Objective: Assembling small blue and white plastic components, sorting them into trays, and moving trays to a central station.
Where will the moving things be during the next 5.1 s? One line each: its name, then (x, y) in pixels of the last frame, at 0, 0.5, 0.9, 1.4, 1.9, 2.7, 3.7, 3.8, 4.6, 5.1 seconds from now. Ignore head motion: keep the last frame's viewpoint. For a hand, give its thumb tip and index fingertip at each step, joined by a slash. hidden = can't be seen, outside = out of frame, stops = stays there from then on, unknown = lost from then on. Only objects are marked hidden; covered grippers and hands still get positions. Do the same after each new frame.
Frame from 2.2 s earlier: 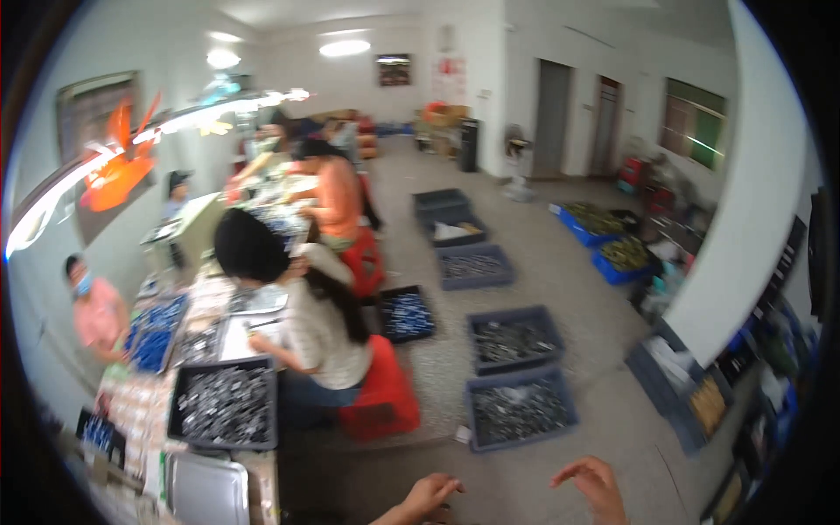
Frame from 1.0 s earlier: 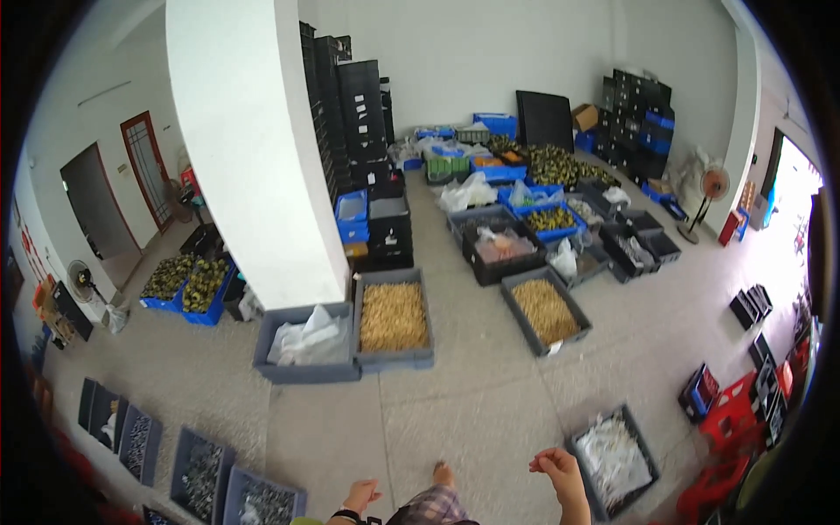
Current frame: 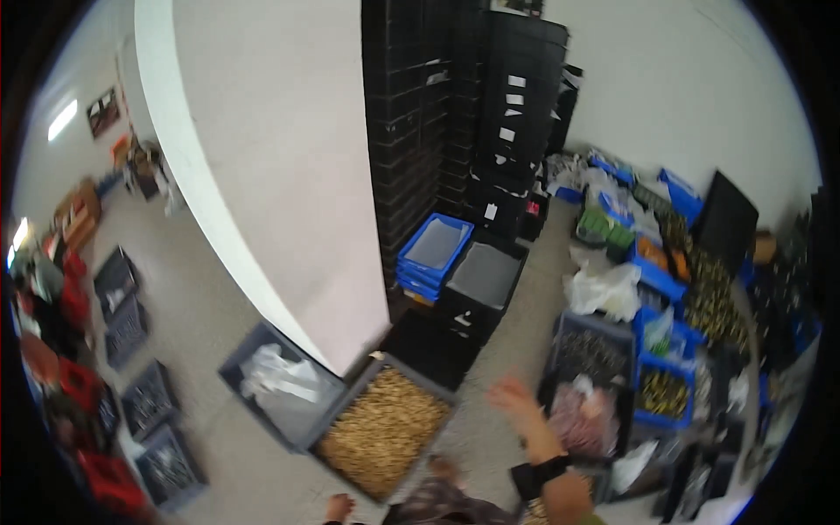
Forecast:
blue plastic tray with white liner: (436, 244) (436, 244) (466, 245) (442, 319) (396, 446) hidden hidden hidden hidden hidden
left hand: (350, 497)/(351, 496) (429, 471)/(426, 472) (498, 465)/(494, 471) (513, 480)/(507, 483) outside unknown
right hand: (508, 381)/(505, 371) (471, 286)/(474, 291) (477, 275)/(475, 275) (483, 296)/(478, 290) (443, 434)/(434, 426) unknown

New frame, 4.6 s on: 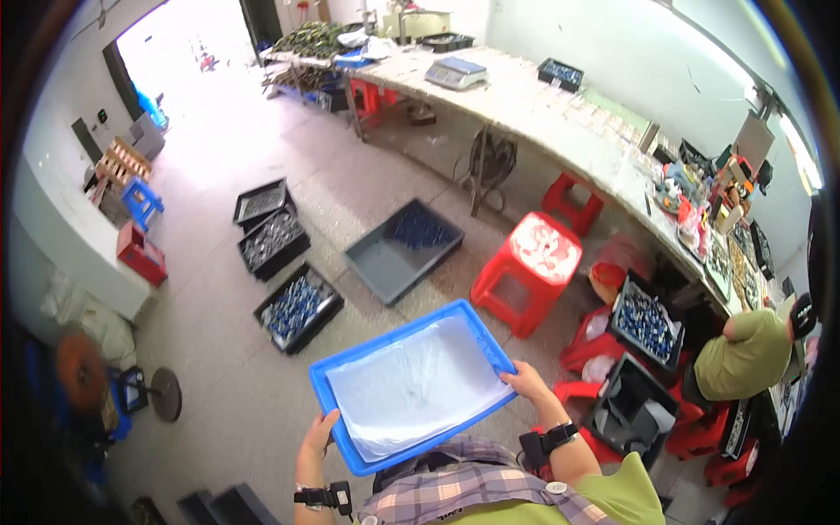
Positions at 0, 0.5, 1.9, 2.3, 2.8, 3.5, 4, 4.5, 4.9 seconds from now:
blue plastic tray with white liner: (413, 385) (474, 106) hidden hidden (474, 42) stops
large gray plastic bin: (403, 249) (403, 249) (406, 262) (401, 252) (409, 213) (472, 127) (524, 95) (526, 83) (528, 77)
pile of small blue plastic components: (420, 230) (420, 230) (416, 238) (413, 228) (413, 184) (472, 95) (504, 69) (501, 54) (497, 50)
left hand: (336, 410)/(341, 408) (341, 231)/(343, 237) (368, 246)/(365, 240) (373, 229)/(368, 230) (364, 199)/(363, 203) (428, 114)/(432, 123) (478, 101)/(488, 105) (487, 102)/(495, 106) (491, 104)/(498, 112)
right hand: (501, 376)/(500, 370) (539, 201)/(541, 199) (406, 302)/(418, 308) (414, 286)/(418, 288) (428, 228)/(442, 233) (483, 86)/(500, 93) (553, 39)/(566, 48) (546, 18)/(567, 21) (553, 2)/(569, 2)

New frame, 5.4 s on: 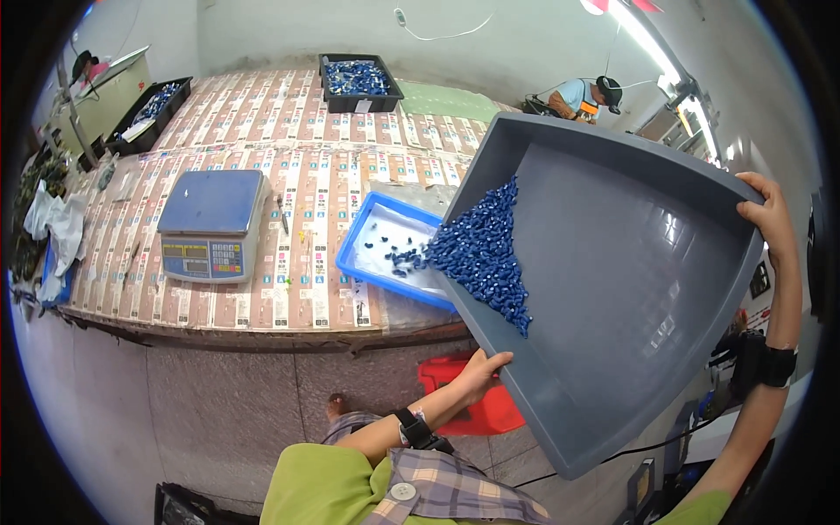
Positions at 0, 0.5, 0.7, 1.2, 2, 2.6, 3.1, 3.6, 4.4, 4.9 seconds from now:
large gray plastic bin: (597, 282) (593, 258) (589, 250) (582, 234) (591, 225) (618, 244) (626, 258) (631, 302) (527, 505) outside
pile of small blue plastic components: (480, 252) (470, 247) (459, 246) (444, 248) (420, 248) stops
left hand: (509, 352)/(510, 344) (522, 339)/(526, 337) (525, 336)/(530, 335) (531, 330)/(538, 330) (540, 319)/(547, 318) (549, 329)/(554, 327) (546, 336)/(550, 331) (524, 371)/(519, 358) (513, 445)/(517, 438) (508, 490)/(506, 488)
right hand: (743, 209)/(737, 181) (722, 155)/(713, 126) (716, 139)/(705, 109) (707, 108)/(694, 74) (739, 132)/(720, 88) (785, 196)/(777, 140) unknown

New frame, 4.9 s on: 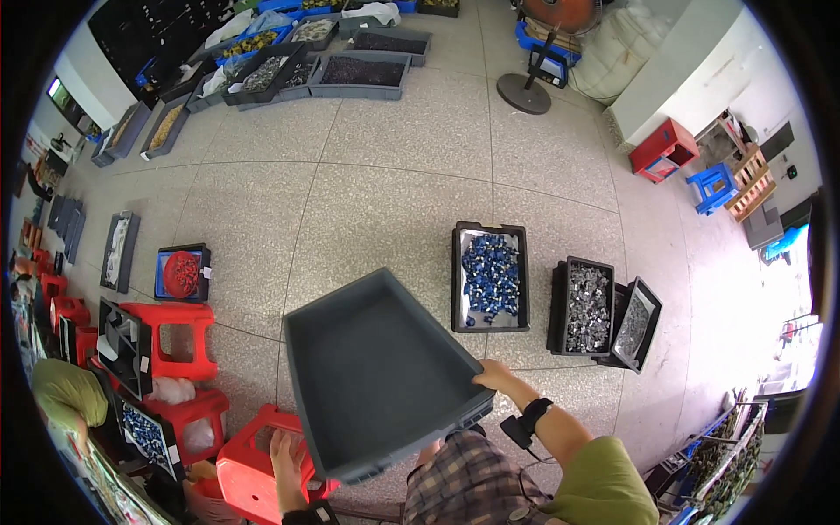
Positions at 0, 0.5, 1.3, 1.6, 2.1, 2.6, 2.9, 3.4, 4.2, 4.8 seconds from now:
blue plastic tray with white liner: outside outside outside outside outside outside outside (148, 419) (102, 159) (82, 160)
large gray plastic bin: (383, 374) (395, 273) (227, 269) stops
pile of small blue plastic components: outside outside outside outside outside outside outside (148, 420) (103, 158) (82, 159)
left hand: (289, 443)/(290, 437) (321, 491)/(326, 490) outside outside outside outside outside (203, 500)/(197, 491) (101, 219)/(103, 221) (79, 199)/(81, 204)
right hand: (470, 382)/(472, 371) (438, 336)/(448, 330) (373, 341)/(372, 342) (283, 449)/(281, 448) outside outside outside (187, 342)/(189, 336) (137, 120)/(144, 122) (106, 131)/(107, 135)

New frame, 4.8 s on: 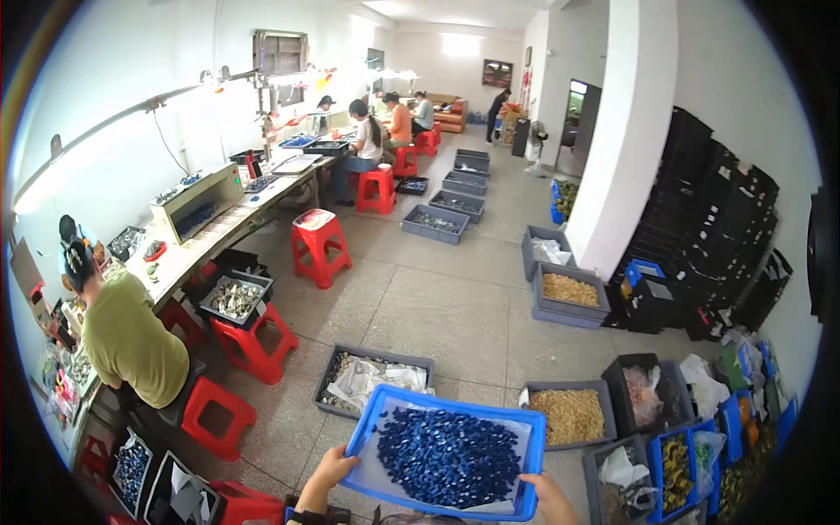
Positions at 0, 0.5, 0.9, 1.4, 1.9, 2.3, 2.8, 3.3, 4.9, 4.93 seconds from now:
blue plastic tray with white liner: (446, 454) (462, 287) (418, 236) (349, 205) (262, 212) (231, 229) (216, 235) (202, 229) stops
pile of small blue plastic components: (448, 455) (463, 288) (419, 237) (351, 206) (263, 213) (232, 229) (216, 235) (202, 228) stops
left hand: (361, 460)/(361, 451) (407, 333)/(403, 332) (382, 275)/(378, 276) (333, 246)/(328, 249) (257, 255)/(251, 258) (223, 264)/(220, 267) (210, 267)/(208, 273) (206, 256)/(203, 259) stops
right hand: (520, 479)/(516, 472) (519, 295)/(514, 299) (462, 246)/(458, 249) (380, 205)/(376, 209) (283, 209)/(278, 213) (254, 227)/(251, 231) (220, 214)/(217, 214) (193, 240)/(187, 238) (191, 227)/(185, 226) (188, 231)/(182, 230)

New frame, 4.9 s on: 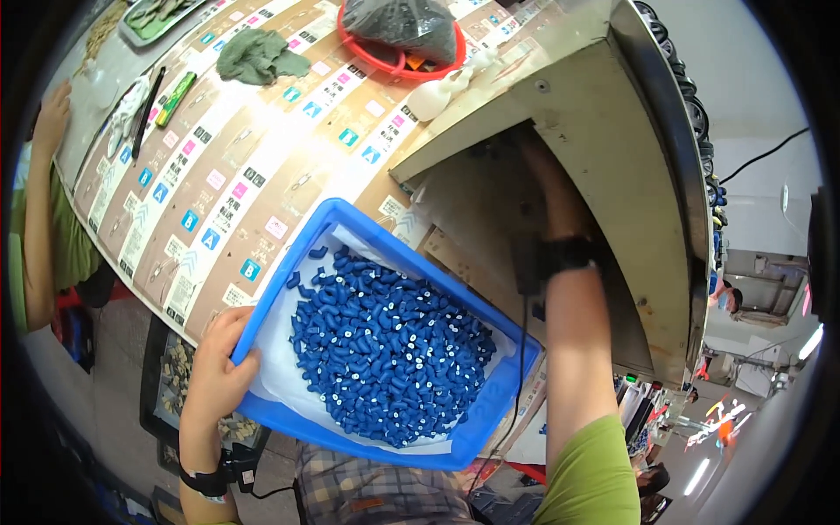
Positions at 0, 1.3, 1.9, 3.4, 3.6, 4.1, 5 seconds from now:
blue plastic tray with white liner: (388, 340) (351, 335) (332, 325) (335, 291) (339, 295) (351, 321) (546, 354)
pile of small blue plastic components: (390, 349) (348, 335) (331, 323) (337, 282) (342, 293) (353, 320) (552, 340)
left hand: (251, 359)/(259, 320) (216, 326)/(215, 297) (220, 309)/(218, 289) (284, 325)/(287, 319) (248, 344)/(254, 336) (268, 365)/(260, 355) (506, 261)/(469, 239)
right hand: (512, 142)/(519, 113) (514, 287)/(520, 266) (513, 272)/(515, 252) (458, 449)/(458, 429) (482, 417)/(482, 399) (477, 382)/(492, 364) (618, 390)/(596, 374)

